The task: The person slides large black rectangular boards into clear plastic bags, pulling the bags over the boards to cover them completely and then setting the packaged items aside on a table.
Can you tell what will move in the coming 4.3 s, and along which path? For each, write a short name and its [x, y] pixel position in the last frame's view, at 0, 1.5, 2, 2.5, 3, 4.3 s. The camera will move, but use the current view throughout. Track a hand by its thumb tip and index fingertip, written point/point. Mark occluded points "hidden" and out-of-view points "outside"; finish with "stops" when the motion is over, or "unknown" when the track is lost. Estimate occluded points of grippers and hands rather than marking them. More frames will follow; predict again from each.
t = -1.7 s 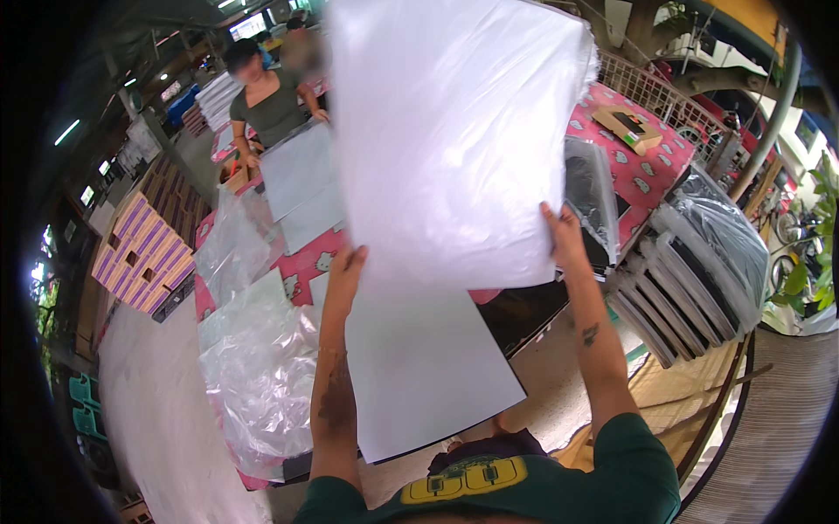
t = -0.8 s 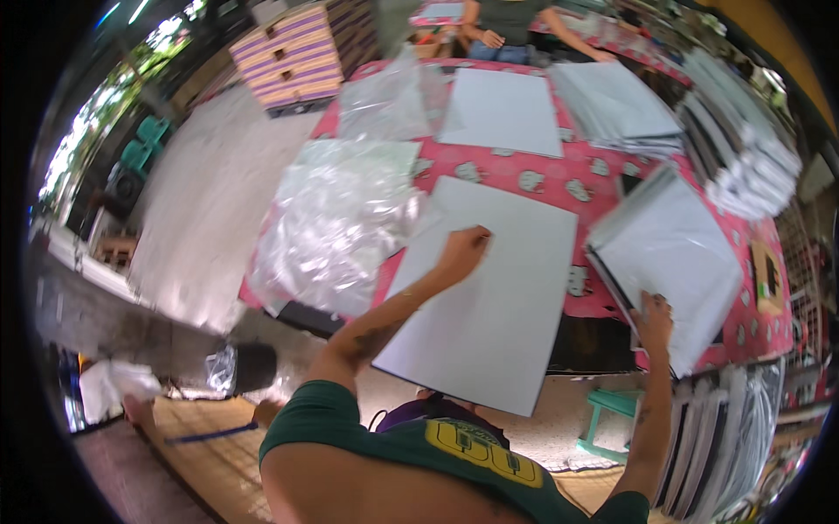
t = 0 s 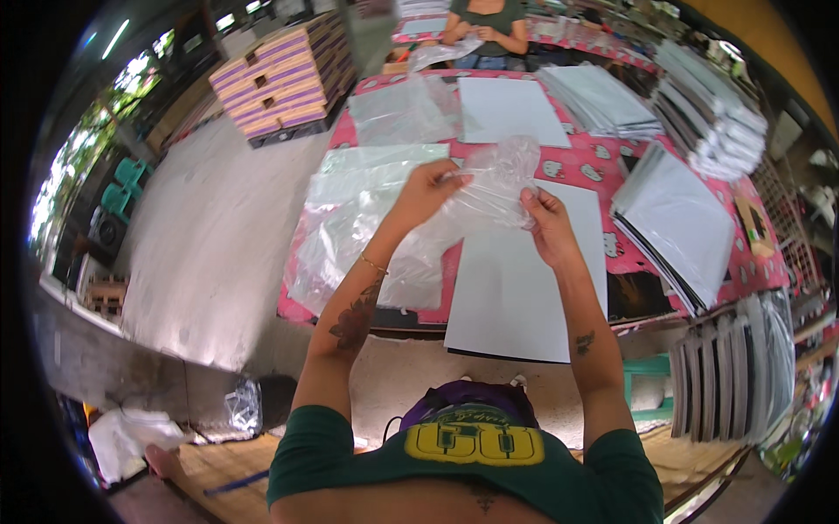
black and white board: [520, 272] [520, 272] [520, 272] [520, 272] [520, 272] [569, 306]
clear plastic bag: [482, 190] [590, 222] [567, 245] [577, 343] [605, 358] [584, 349]
left hand: [466, 174]/[456, 168] [506, 192]/[511, 179] [458, 282]/[447, 245] [474, 305]/[473, 317] [494, 355]/[505, 340] [408, 309]/[423, 292]
right hand: [529, 191]/[518, 193] [674, 265]/[670, 243] [645, 324]/[654, 329] [676, 335]/[658, 338] [685, 319]/[673, 329] [690, 336]/[683, 305]

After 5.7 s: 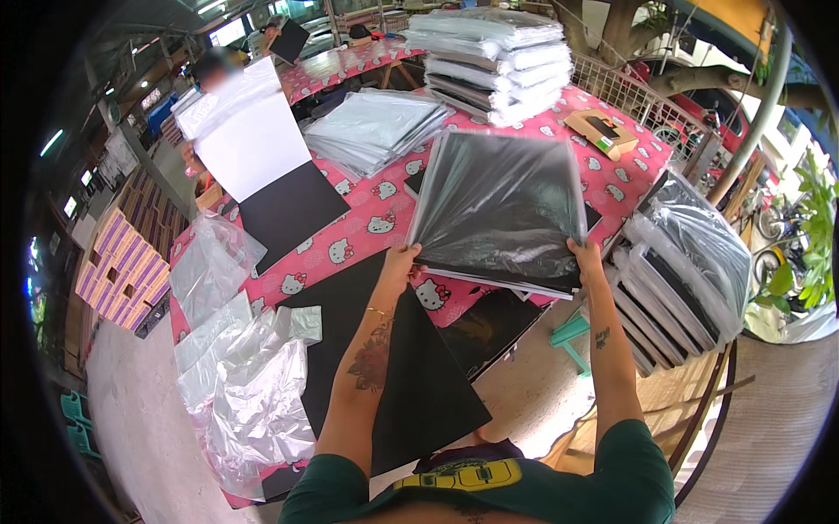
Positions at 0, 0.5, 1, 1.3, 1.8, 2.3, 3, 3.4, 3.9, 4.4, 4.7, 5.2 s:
black and white board: [501, 210] [470, 232] [445, 269] stops
clear plastic bag: [501, 210] [468, 234] [445, 269] stops
clear plastic bag: hidden [253, 403] [255, 402] [255, 424] [284, 340] [319, 370] [434, 283] [332, 409] [479, 389] [351, 419] [472, 383] [356, 456]
bunch of clear plastic bags: hidden hidden hidden hidden hidden [259, 406] [130, 342] [219, 456] hidden hidden hidden hidden
left hand: [414, 247]/[415, 255] [325, 351]/[320, 345] [229, 439]/[218, 432] [229, 454]/[218, 450] [254, 398]/[234, 384] [284, 366]/[261, 352] [156, 405]/[137, 391] [296, 418]/[290, 398] [196, 443]/[189, 436] [179, 453]/[183, 450] [217, 464]/[215, 459] [273, 442]/[268, 437]
right hand: [559, 240]/[566, 235] [485, 285]/[482, 259] [261, 463]/[256, 452] [257, 438]/[257, 437] [292, 278]/[281, 279] [353, 338]/[334, 338] [589, 304]/[565, 282] [356, 414]/[343, 390] [551, 350]/[537, 327] [548, 312]/[529, 301] [531, 320]/[520, 304] [397, 424]/[380, 421]

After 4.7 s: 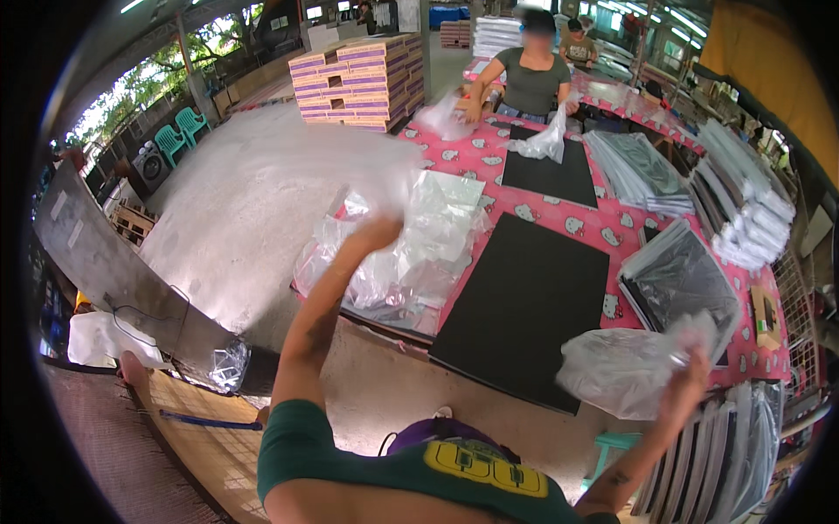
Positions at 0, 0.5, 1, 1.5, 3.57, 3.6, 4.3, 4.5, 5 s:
black and white board: [527, 308] [527, 308] [527, 308] [527, 308] [542, 316] [542, 316] [585, 245] [594, 208] [609, 211]
clear plastic bag: [629, 369] [537, 331] [540, 342] [556, 334] [492, 402] [493, 401] [605, 205] [605, 176] [611, 208]
left hand: [385, 237]/[384, 234] [489, 268]/[490, 261] [484, 290]/[497, 242] [491, 288]/[485, 282] [426, 358]/[431, 339] [429, 357]/[434, 337] [459, 151]/[471, 135] [492, 171]/[499, 166] [532, 233]/[529, 235]
right hand: [697, 359]/[695, 349] [603, 334]/[591, 324] [602, 371]/[597, 349] [628, 392]/[630, 385] [567, 437]/[576, 419] [570, 431]/[581, 414] [726, 296]/[723, 278] [683, 277]/[677, 270] [639, 311]/[639, 308]

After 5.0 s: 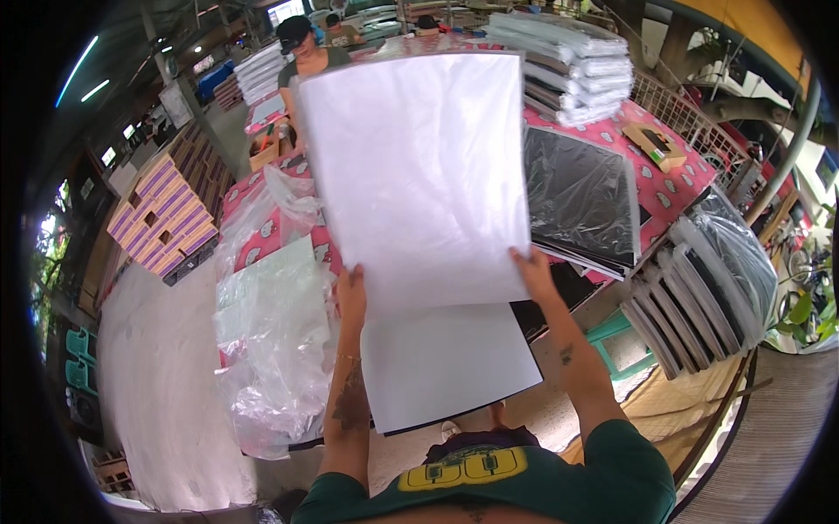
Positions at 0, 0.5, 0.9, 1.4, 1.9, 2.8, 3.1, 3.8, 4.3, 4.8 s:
black and white board: [422, 181] [558, 195] [561, 208] stops
clear plastic bag: [422, 177] [558, 195] [561, 208] stops
clear plastic bag: hidden hidden [285, 360] [295, 350] [388, 348] [430, 393] [490, 381] [519, 409] [481, 425] [516, 435]
left hand: [363, 267]/[363, 267] [468, 240]/[469, 242] [273, 354]/[259, 341] [294, 327]/[288, 316] [403, 362]/[396, 351] [328, 373]/[312, 357] [438, 360]/[447, 328] [417, 448]/[417, 428] [391, 435]/[410, 426] [399, 471]/[416, 450]
right hand: [519, 250]/[517, 245] [617, 227]/[621, 225] [500, 269]/[505, 247] [327, 339]/[320, 336] [425, 366]/[440, 350] [531, 344]/[514, 325] [534, 334]/[534, 319] [585, 320]/[559, 319] [602, 329]/[582, 309] [579, 348]/[562, 345]

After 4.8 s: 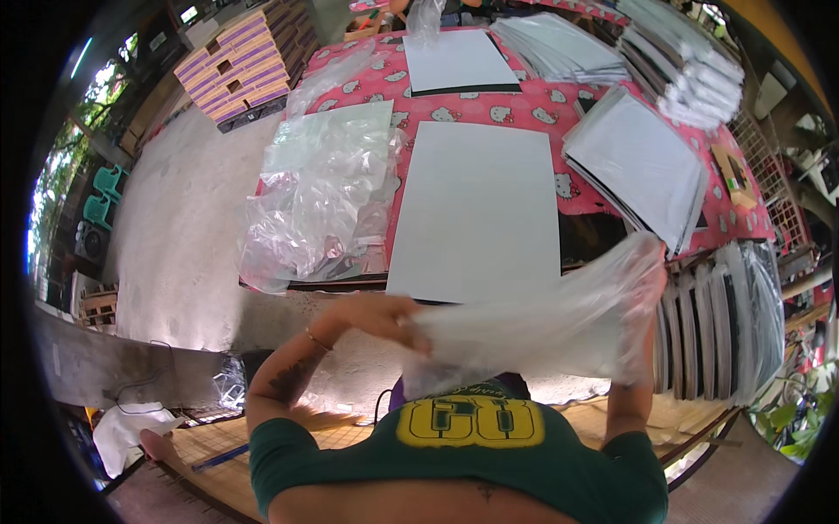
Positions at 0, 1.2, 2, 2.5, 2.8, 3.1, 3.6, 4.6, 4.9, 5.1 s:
black and white board: [477, 212] [497, 219] [523, 85] [656, 172] [645, 169] stops
clear plastic bag: [537, 327] [500, 213] [524, 83] [657, 165] [645, 168] stops
clear plastic bag: hidden hidden hidden hidden [335, 191] [320, 197] [339, 183] [467, 208] [502, 206] [486, 214]
left hand: [405, 318]/[429, 308] [300, 161]/[320, 140] [430, 129]/[427, 128] [516, 172]/[515, 178] [341, 210]/[339, 203] [346, 223]/[336, 203] [385, 195]/[380, 189] [375, 186]/[361, 187] [397, 187]/[399, 184] [408, 201]/[405, 204]
right hand: [615, 287]/[600, 278] [687, 239]/[684, 208] [584, 175]/[587, 169] [695, 220]/[699, 226] [663, 247]/[674, 241] [664, 245]/[673, 242] [547, 213]/[536, 218] [493, 203]/[510, 183] [423, 219]/[425, 214] [443, 209]/[430, 207]

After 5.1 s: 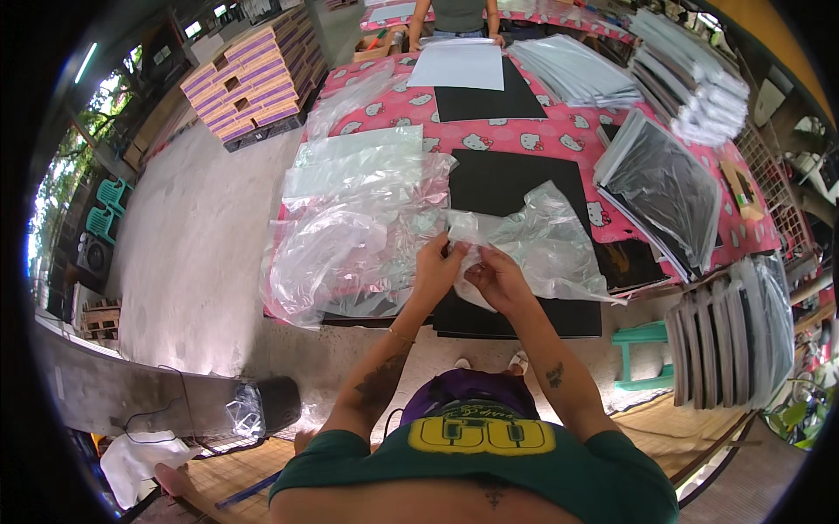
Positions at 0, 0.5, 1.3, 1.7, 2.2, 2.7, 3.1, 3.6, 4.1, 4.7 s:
clear plastic bag: [531, 249] [629, 256] [616, 276] [545, 278] [547, 305] [578, 196] [562, 311] [531, 333] [577, 385] [526, 364]
crumpled clear plastic bag: [465, 236] [149, 191] [392, 244] [392, 244] [392, 244] hidden hidden hidden hidden hidden
left hand: [453, 239]/[447, 241] [203, 190]/[200, 189] [311, 220]/[304, 213] [506, 265]/[498, 271] [468, 296]/[486, 286] [469, 243]/[459, 227] [466, 267]/[469, 254] [444, 286]/[468, 285] [486, 419]/[502, 405] [428, 352]/[450, 342]
right hand: [489, 246]/[475, 244] [728, 271]/[721, 255] [718, 267]/[709, 252] [558, 288]/[565, 292] [623, 309]/[608, 293] [642, 301]/[654, 291] [645, 336]/[629, 330] [654, 310]/[628, 315] [670, 336]/[658, 336] [640, 370]/[622, 353]

